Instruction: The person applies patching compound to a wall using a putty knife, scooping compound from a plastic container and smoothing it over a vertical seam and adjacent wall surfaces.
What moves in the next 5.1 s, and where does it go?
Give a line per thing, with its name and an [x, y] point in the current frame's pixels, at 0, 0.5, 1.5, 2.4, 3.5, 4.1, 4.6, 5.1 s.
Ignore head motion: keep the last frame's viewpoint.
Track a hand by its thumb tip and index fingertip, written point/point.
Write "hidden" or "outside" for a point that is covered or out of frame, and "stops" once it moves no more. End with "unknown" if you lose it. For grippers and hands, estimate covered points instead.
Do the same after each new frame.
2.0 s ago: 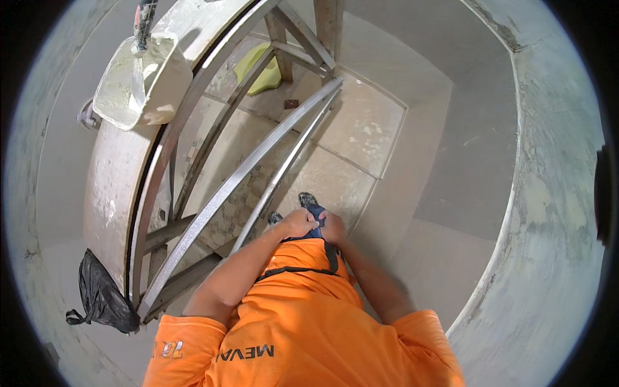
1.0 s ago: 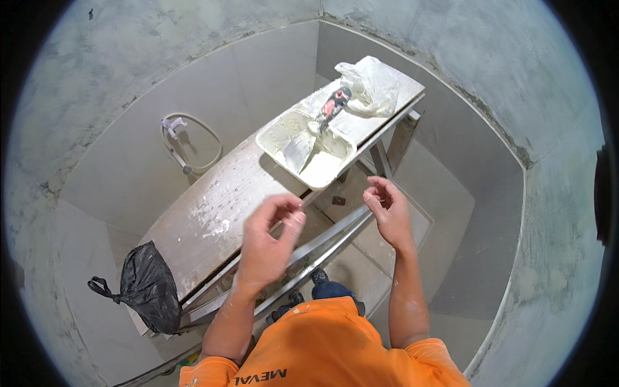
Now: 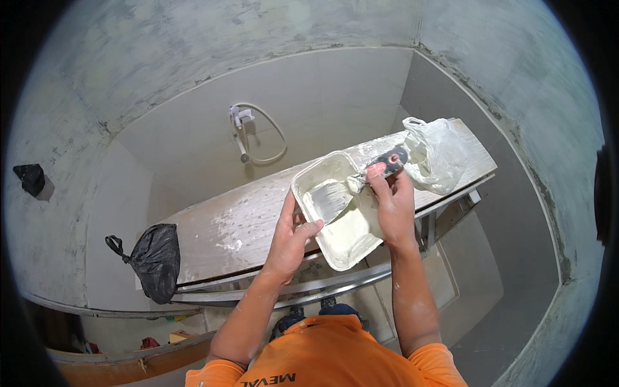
white plastic container: [339, 210] [361, 212] [486, 291] [517, 291] [556, 288] [561, 299] [570, 283] [561, 294]
putty knife: [357, 182] [393, 195] [512, 324] [522, 320] [552, 306] [566, 311] hidden hidden
left hand: [320, 224]/[304, 182] [320, 212]/[363, 202] [483, 274]/[484, 281] [517, 275]/[515, 284] [560, 270]/[556, 282] [565, 277]/[560, 296] [574, 266]/[570, 285] [567, 278]/[562, 295]
right hand: [373, 170]/[371, 167] [423, 189]/[419, 183] [499, 339]/[508, 329] [514, 330]/[517, 326] [545, 315]/[543, 317] [559, 318]/[556, 321] unknown

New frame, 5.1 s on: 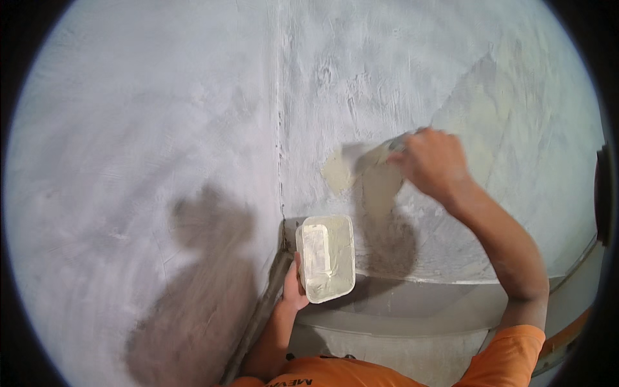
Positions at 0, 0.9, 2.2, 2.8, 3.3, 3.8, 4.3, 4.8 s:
white plastic container: [326, 258] [326, 263] [315, 270] [316, 268] [314, 264] [309, 266] [308, 273] [312, 269]
putty knife: [389, 149] [379, 241] [369, 248] [378, 251] [381, 271] [354, 243] [386, 212] [399, 226]
left hand: [295, 255]/[318, 247] [293, 263]/[315, 253] [286, 273]/[303, 261] [288, 269]/[305, 259] [288, 268]/[304, 255] [285, 272]/[300, 258] [284, 275]/[300, 265] [288, 270]/[304, 260]
right hand: [400, 156]/[419, 155] [377, 249]/[381, 256] [368, 252]/[371, 260] [377, 258]/[380, 273] [376, 270]/[378, 281] [358, 252]/[363, 260] [386, 221]/[379, 237] [398, 233]/[388, 248]

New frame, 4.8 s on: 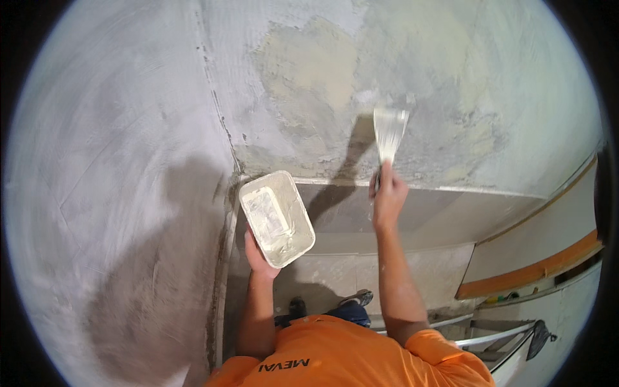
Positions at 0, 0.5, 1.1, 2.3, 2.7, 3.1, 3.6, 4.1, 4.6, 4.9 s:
white plastic container: [277, 219] [279, 217] [281, 215] [281, 212] [285, 212] [274, 212] [284, 209] [286, 212] [296, 204] [299, 201]
putty knife: [387, 153] [347, 207] [372, 209] [380, 209] [357, 179] [390, 169] [371, 209] [381, 211] [382, 192] [415, 170]
left hand: [246, 226]/[265, 208] [247, 222]/[267, 204] [252, 219]/[269, 204] [248, 214]/[267, 199] [254, 212]/[275, 199] [244, 214]/[262, 200] [254, 209]/[275, 197] [255, 212]/[275, 200] [265, 201]/[287, 189] [267, 200]/[289, 188]
right hand: [387, 162]/[374, 183] [346, 211]/[347, 228] [369, 212]/[369, 226] [380, 215]/[379, 231] [362, 192]/[368, 204] [391, 179]/[383, 199] [372, 216]/[371, 232] [380, 212]/[378, 228] [382, 199]/[376, 215] [412, 180]/[402, 197]

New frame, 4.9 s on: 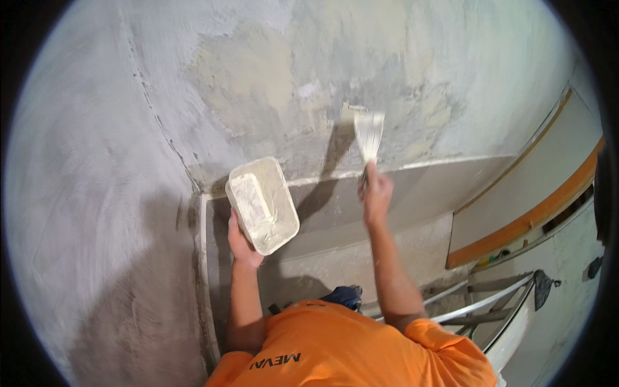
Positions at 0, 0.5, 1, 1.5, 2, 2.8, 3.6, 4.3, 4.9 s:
white plastic container: [262, 205] [257, 209] [252, 217] [271, 214] [284, 199] [280, 207] [248, 191] [240, 196] [282, 208]
putty knife: [369, 155] [339, 196] [341, 202] [344, 189] [355, 173] [310, 229] [339, 245] [307, 247] [350, 232]
left hand: [232, 210]/[250, 195] [227, 213]/[244, 196] [221, 223]/[239, 207] [239, 217]/[259, 202] [249, 196]/[272, 186] [248, 210]/[272, 199] [210, 207]/[234, 180] [212, 218]/[228, 188] [248, 208]/[259, 186]
right hand: [368, 165]/[362, 183] [340, 203]/[339, 222] [340, 204]/[341, 222] [346, 194]/[339, 210] [355, 182]/[346, 201] [324, 237]/[323, 254] [341, 258]/[348, 261] [328, 260]/[322, 237] [372, 247]/[376, 236]

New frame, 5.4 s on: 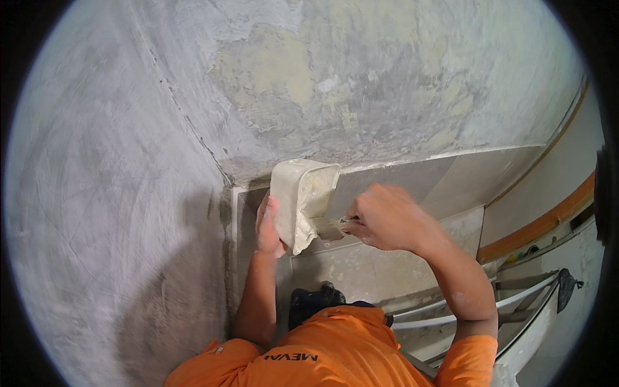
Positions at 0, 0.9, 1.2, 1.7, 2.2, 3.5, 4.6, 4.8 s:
white plastic container: [302, 203] [285, 184] [271, 172] [243, 110] [233, 126] [239, 146] [240, 153] [246, 152]
putty knife: [340, 226] [357, 178] [346, 124] [307, 17] [303, 10] [326, 109] [322, 87] [329, 141]
left hand: [272, 197]/[288, 184] [250, 190]/[274, 175] [234, 188]/[255, 165] [200, 145]/[228, 110] [189, 156]/[212, 125] [204, 169]/[223, 144] [208, 178]/[226, 151] [212, 174]/[231, 149]
right hand: [356, 224]/[368, 222] [373, 182]/[360, 185] [367, 133]/[356, 148] [325, 52]/[323, 22] [313, 53]/[306, 16] [325, 139]/[330, 113] [323, 105]/[324, 82] [333, 159]/[336, 140]

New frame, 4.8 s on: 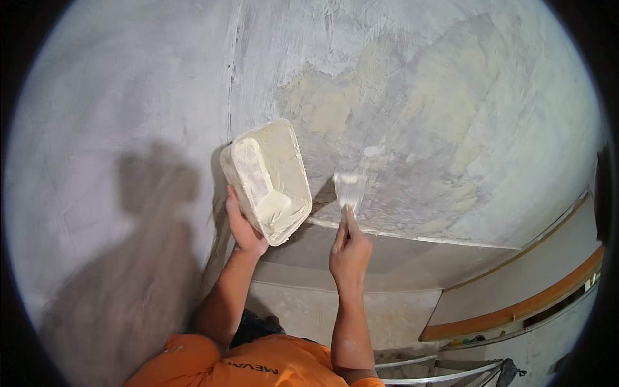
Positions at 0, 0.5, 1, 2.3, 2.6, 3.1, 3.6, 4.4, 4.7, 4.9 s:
white plastic container: [267, 181] [257, 183] [268, 186] [315, 212] [328, 227] [330, 235] [316, 219] [293, 218] [300, 228] [300, 229]
putty knife: [348, 203] [376, 179] [360, 226] [343, 263] [347, 265] [348, 258] [361, 260] [333, 287] [328, 290] [326, 289]
left hand: [225, 188]/[251, 170] [220, 195]/[244, 171] [231, 194]/[255, 175] [279, 211]/[298, 198] [293, 228]/[307, 208] [300, 242]/[311, 216] [290, 219]/[299, 196] [256, 210]/[282, 199] [256, 230]/[285, 198] [259, 228]/[288, 196]
right hand: [346, 221]/[355, 204] [375, 188]/[364, 197] [355, 231]/[345, 244] [354, 263]/[330, 282] [357, 265]/[336, 287] [341, 271]/[340, 275] [361, 279]/[363, 276] [343, 311]/[349, 285] [336, 311]/[336, 290] [334, 307]/[334, 288]

